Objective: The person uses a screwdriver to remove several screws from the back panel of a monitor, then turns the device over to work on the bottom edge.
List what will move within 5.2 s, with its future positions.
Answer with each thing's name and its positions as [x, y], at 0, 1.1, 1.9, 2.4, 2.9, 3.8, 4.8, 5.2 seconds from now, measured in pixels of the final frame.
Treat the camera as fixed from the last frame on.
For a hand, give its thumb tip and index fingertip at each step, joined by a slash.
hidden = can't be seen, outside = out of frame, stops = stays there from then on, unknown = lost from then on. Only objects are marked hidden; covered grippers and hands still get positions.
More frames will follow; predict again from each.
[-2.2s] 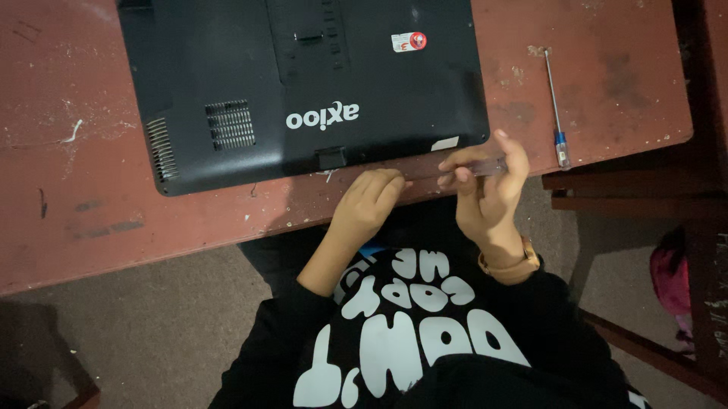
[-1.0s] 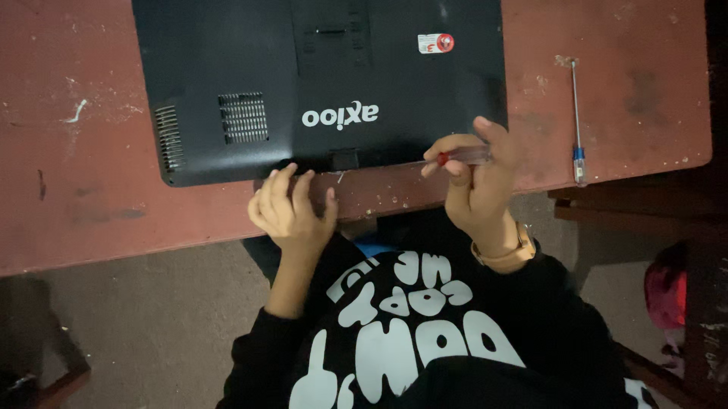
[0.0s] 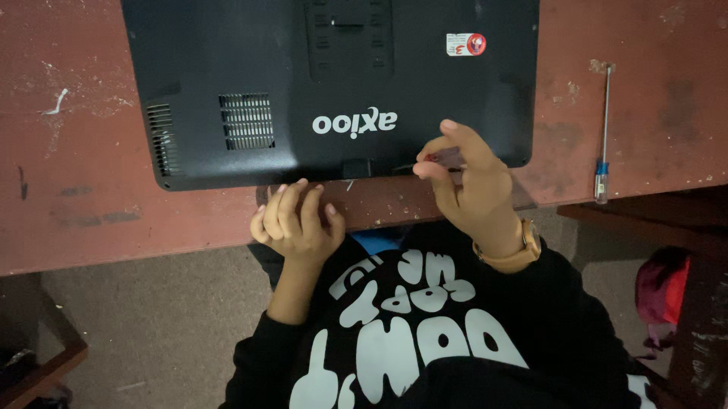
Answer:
left hand: [330, 205]/[321, 189] [402, 179]/[411, 166] [395, 184]/[411, 178] [405, 170]/[416, 176] [404, 170]/[416, 176] [410, 187]/[409, 187] [422, 188]/[415, 171] [397, 172]/[407, 188]
right hand: [418, 164]/[446, 120] [424, 191]/[419, 133] [438, 200]/[414, 192] [454, 187]/[412, 170] [468, 177]/[427, 186] [410, 228]/[434, 190] [408, 202]/[432, 177] [417, 206]/[430, 197]

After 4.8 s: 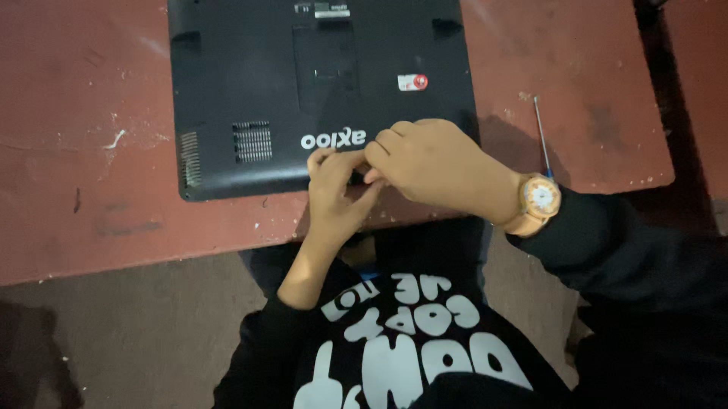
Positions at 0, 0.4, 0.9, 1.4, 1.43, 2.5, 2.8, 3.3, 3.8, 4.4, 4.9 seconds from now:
left hand: [384, 177]/[374, 159] [365, 168]/[373, 179] [371, 181]/[374, 183] [372, 167]/[382, 177] [372, 167]/[381, 178] [369, 185]/[371, 175] [364, 168]/[374, 177] [364, 162]/[371, 164] [374, 173]/[372, 166] [374, 173]/[378, 184] [370, 166]/[374, 166]
right hand: [367, 176]/[385, 160] [375, 179]/[384, 174] [356, 196]/[370, 178] [373, 179]/[383, 179] [372, 175]/[383, 178] [358, 183]/[378, 168] [385, 183]/[373, 182] [367, 175]/[357, 158] [359, 188]/[380, 169] [387, 190]/[360, 183] [367, 168]/[377, 161]

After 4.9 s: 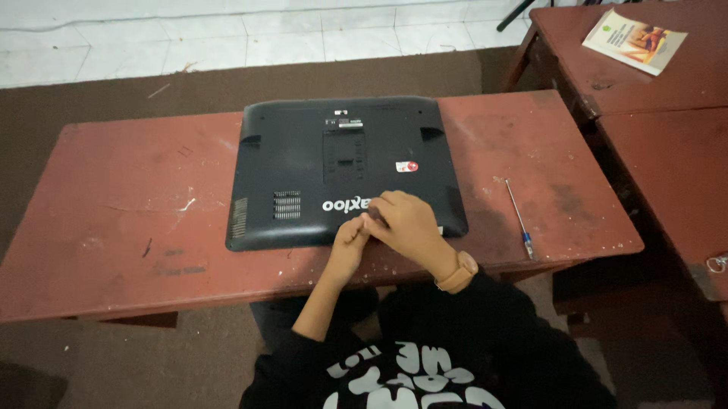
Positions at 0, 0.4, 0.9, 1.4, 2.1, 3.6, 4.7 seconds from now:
black Axioo monitor: [345, 170] [345, 170] [346, 169] [347, 181] [348, 219] [332, 150] [338, 132]
screwdriver with clear and red handle: [373, 212] [475, 192] [511, 231] [521, 228] [524, 256] hidden hidden
left hand: [373, 223]/[375, 223] [244, 211]/[234, 196] [239, 209]/[241, 184] [253, 218]/[248, 208] [250, 313]/[243, 265] [192, 192]/[207, 197] [218, 160]/[219, 180]
right hand: [367, 216]/[375, 212] [464, 201]/[456, 180] [467, 230]/[459, 189] [468, 227]/[457, 191] [476, 286]/[446, 243] [481, 159]/[490, 174] [458, 122]/[472, 138]

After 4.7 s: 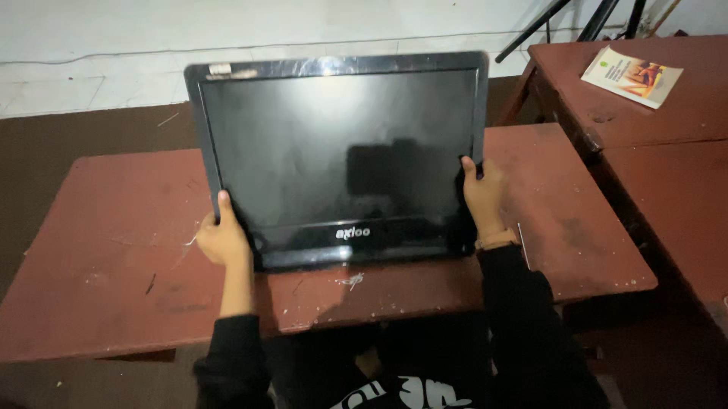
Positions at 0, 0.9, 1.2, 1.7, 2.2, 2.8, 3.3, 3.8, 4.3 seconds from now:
black Axioo monitor: [345, 165] [353, 233] [354, 231] [354, 230] [353, 229] [341, 200] [348, 175] [347, 240] [364, 263]
left hand: [225, 193]/[225, 212] [234, 253]/[228, 268] [238, 255]/[224, 261] [211, 276]/[216, 263] [234, 223]/[234, 235] [198, 213]/[206, 222] [174, 215]/[164, 203] [224, 251]/[170, 228] [186, 316]/[203, 297]
right hand: [465, 156]/[478, 172] [454, 203]/[474, 226] [463, 201]/[480, 214] [473, 229]/[489, 225] [452, 192]/[458, 204] [458, 167]/[475, 177] [486, 174]/[505, 172] [511, 217]/[520, 222] [514, 240]/[500, 235]

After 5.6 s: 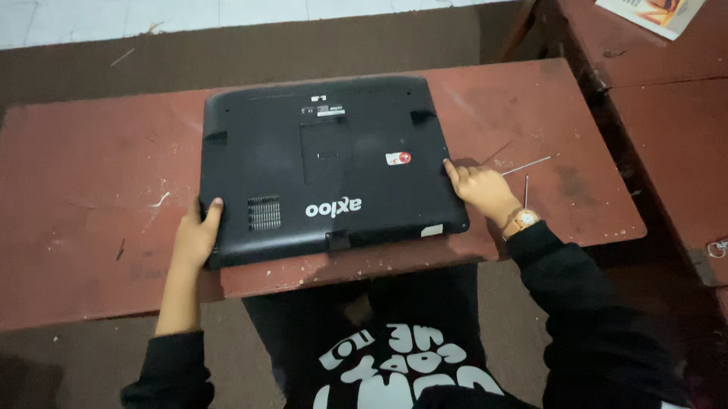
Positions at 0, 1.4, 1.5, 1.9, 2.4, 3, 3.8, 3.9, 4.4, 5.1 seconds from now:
black Axioo monitor: [328, 165] [330, 164] [330, 167] [328, 168] [325, 176] [325, 178] [326, 181] [323, 179] [328, 185] [329, 185]
screwdriver with clear and red handle: [510, 172] [549, 152] [547, 155] [541, 168] [531, 186] [505, 206] [526, 219] [559, 215] [406, 235] hidden
left hand: [221, 197]/[207, 195] [243, 195]/[230, 203] [244, 196]/[231, 202] [253, 202]/[233, 207] [245, 206]/[230, 207] [243, 203]/[234, 208] [238, 205]/[228, 208] [240, 204]/[228, 208] [246, 203]/[235, 203] [246, 201]/[235, 201]
right hand: [464, 176]/[447, 160] [489, 173]/[472, 143] [505, 171]/[501, 127] [478, 211]/[442, 174] [549, 194]/[534, 164] [515, 200]/[510, 199] [528, 218]/[542, 216] [571, 215]/[585, 216] [414, 239]/[416, 238] [372, 234]/[363, 220]

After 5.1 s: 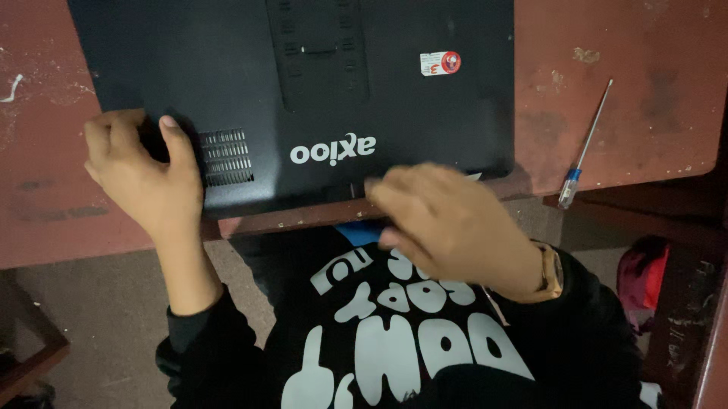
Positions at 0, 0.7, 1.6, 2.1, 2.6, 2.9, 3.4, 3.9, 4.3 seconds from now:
screwdriver with clear and red handle: hidden hidden hidden [377, 282] [419, 246] [460, 237] [419, 200] [410, 207] [401, 214]
left hand: [168, 120]/[147, 117] [206, 144]/[180, 112] [383, 230]/[405, 204] [335, 222]/[350, 212] [366, 266]/[371, 257] [301, 210]/[286, 193] [276, 208]/[243, 166] [272, 209]/[244, 167] [270, 205]/[243, 168]
right hand: [395, 224]/[380, 195] [404, 198]/[389, 207] [396, 252]/[384, 257] [406, 220]/[397, 212] [405, 270]/[410, 259] [453, 232]/[473, 211] [417, 212]/[415, 207] [398, 216]/[379, 201] [381, 213]/[381, 192]

